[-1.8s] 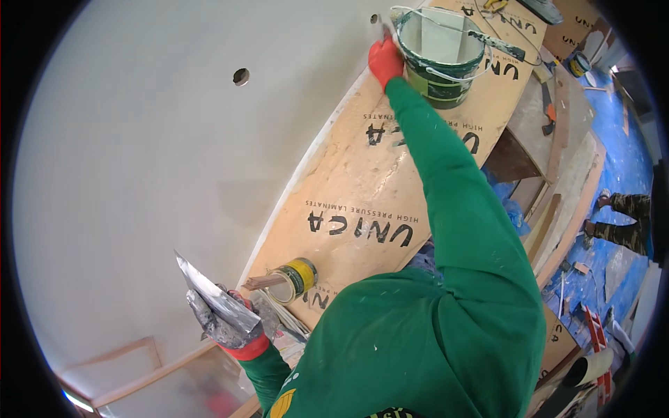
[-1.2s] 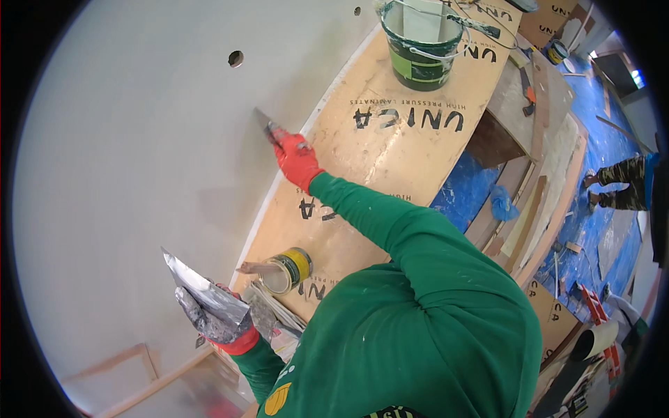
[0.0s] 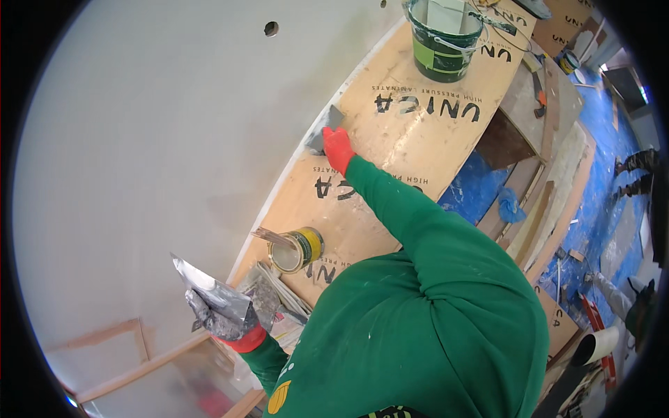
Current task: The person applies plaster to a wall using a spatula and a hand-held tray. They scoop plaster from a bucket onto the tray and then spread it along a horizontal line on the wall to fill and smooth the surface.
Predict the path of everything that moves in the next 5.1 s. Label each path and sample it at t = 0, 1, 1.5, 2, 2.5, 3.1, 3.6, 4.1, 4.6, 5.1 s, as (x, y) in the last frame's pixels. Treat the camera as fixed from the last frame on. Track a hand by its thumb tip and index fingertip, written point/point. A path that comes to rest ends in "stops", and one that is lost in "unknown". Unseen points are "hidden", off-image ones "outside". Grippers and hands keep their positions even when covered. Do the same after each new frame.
flat metal putty blade: (325, 130) (301, 95) (294, 233) (359, 67) (350, 6) (346, 24) (273, 129) (229, 291) (370, 32) (344, 12)
flat metal putty blade: (212, 294) (207, 276) (244, 292) (159, 270) (193, 299) (184, 291) (194, 288) (222, 210) (183, 259) (188, 272)
left hand: (234, 294)/(192, 293) (213, 273)/(187, 264) (257, 317)/(235, 295) (158, 299)/(149, 281) (198, 328)/(181, 320) (184, 311)/(170, 302) (201, 311)/(182, 308) (242, 250)/(213, 223) (165, 260)/(160, 218) (176, 279)/(170, 259)
right hand: (319, 135)/(323, 136) (304, 115)/(312, 104) (313, 228)/(296, 225) (360, 88)/(361, 77) (351, 26)/(352, 17) (347, 39)/(351, 29) (272, 152)/(276, 134) (263, 271)/(209, 295) (369, 43)/(365, 29) (349, 28)/(349, 17)

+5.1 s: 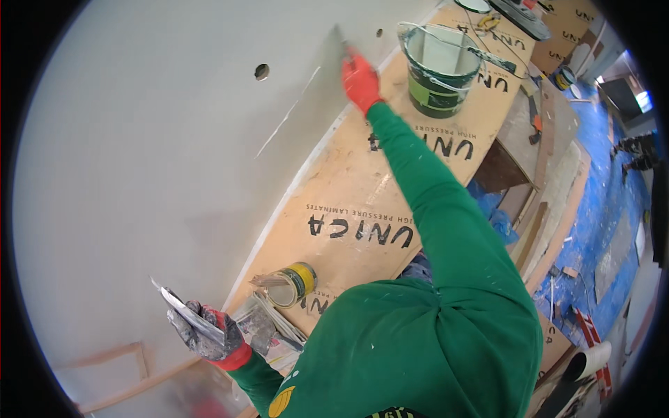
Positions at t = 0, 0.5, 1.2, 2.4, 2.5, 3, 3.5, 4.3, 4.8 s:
flat metal putty blade: (341, 43) (260, 159) (264, 265) (266, 244) (268, 288) (373, 47) (346, 50) (281, 104) (214, 230)
flat metal putty blade: (189, 311) (192, 329) (212, 322) (172, 333) (214, 329) (199, 298) (204, 294) (187, 314) (191, 310)
left hand: (178, 319)/(171, 298) (179, 338)/(174, 314) (201, 335)/(195, 305) (200, 333)/(176, 359) (232, 353)/(196, 349) (205, 326)/(185, 305) (208, 325)/(186, 300) (190, 341)/(173, 332) (198, 322)/(167, 320)
right hand: (346, 61)/(346, 48) (268, 179)/(265, 161) (295, 258)/(257, 264) (283, 233)/(272, 236) (284, 286)/(269, 271) (372, 61)/(374, 58) (340, 64)/(342, 51) (278, 127)/(283, 107) (228, 254)/(207, 231)

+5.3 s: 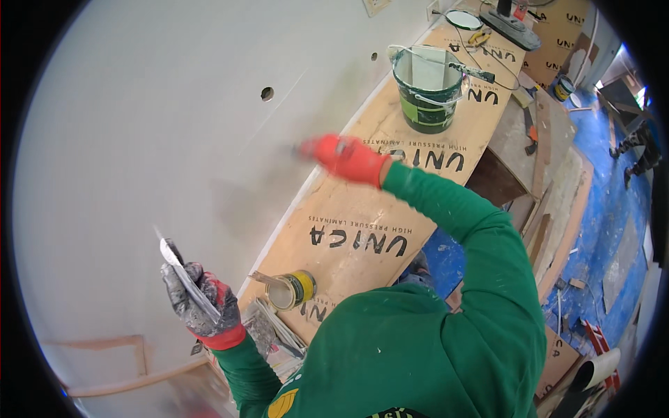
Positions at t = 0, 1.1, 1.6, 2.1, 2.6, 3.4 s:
flat metal putty blade: (301, 150) (228, 180) (256, 219) (334, 37) (309, 279) (278, 383)
flat metal putty blade: (188, 280) (193, 312) (182, 336) (189, 304) (241, 316) (279, 339)
left hand: (167, 277)/(176, 257) (212, 316)/(174, 311) (169, 335)/(162, 306) (181, 314)/(176, 294) (241, 340)/(212, 323) (270, 353)/(281, 329)
right hand: (323, 158)/(299, 151) (241, 199)/(233, 181) (292, 212)/(263, 205) (338, 58)/(335, 50) (323, 270)/(308, 263) (297, 389)/(271, 385)

